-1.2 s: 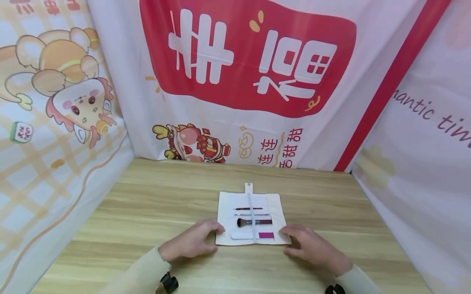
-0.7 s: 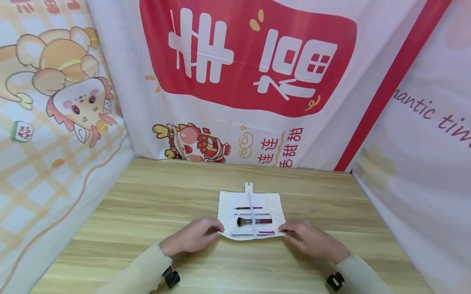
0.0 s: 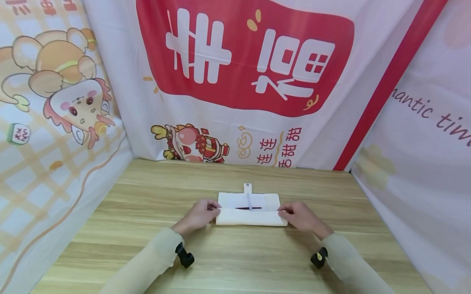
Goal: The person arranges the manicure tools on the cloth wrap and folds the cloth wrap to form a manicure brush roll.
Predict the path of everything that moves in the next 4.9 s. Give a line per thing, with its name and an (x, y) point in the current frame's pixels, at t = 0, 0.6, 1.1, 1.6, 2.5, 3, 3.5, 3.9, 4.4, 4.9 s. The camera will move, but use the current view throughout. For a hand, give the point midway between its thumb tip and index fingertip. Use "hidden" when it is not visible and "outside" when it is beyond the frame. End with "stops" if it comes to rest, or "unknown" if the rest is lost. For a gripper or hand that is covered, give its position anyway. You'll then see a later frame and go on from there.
left hand: (217, 210) (225, 216) (225, 220) (223, 212) (233, 203) (238, 206) stops
right hand: (274, 212) (270, 215) (272, 221) (270, 211) (269, 199) (258, 190) (246, 189) (246, 182) (246, 189) (246, 197)

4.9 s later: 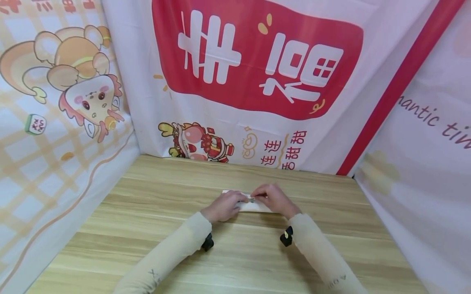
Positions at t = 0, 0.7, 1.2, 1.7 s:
right hand: (250, 196) (250, 202) (248, 207) (247, 207)

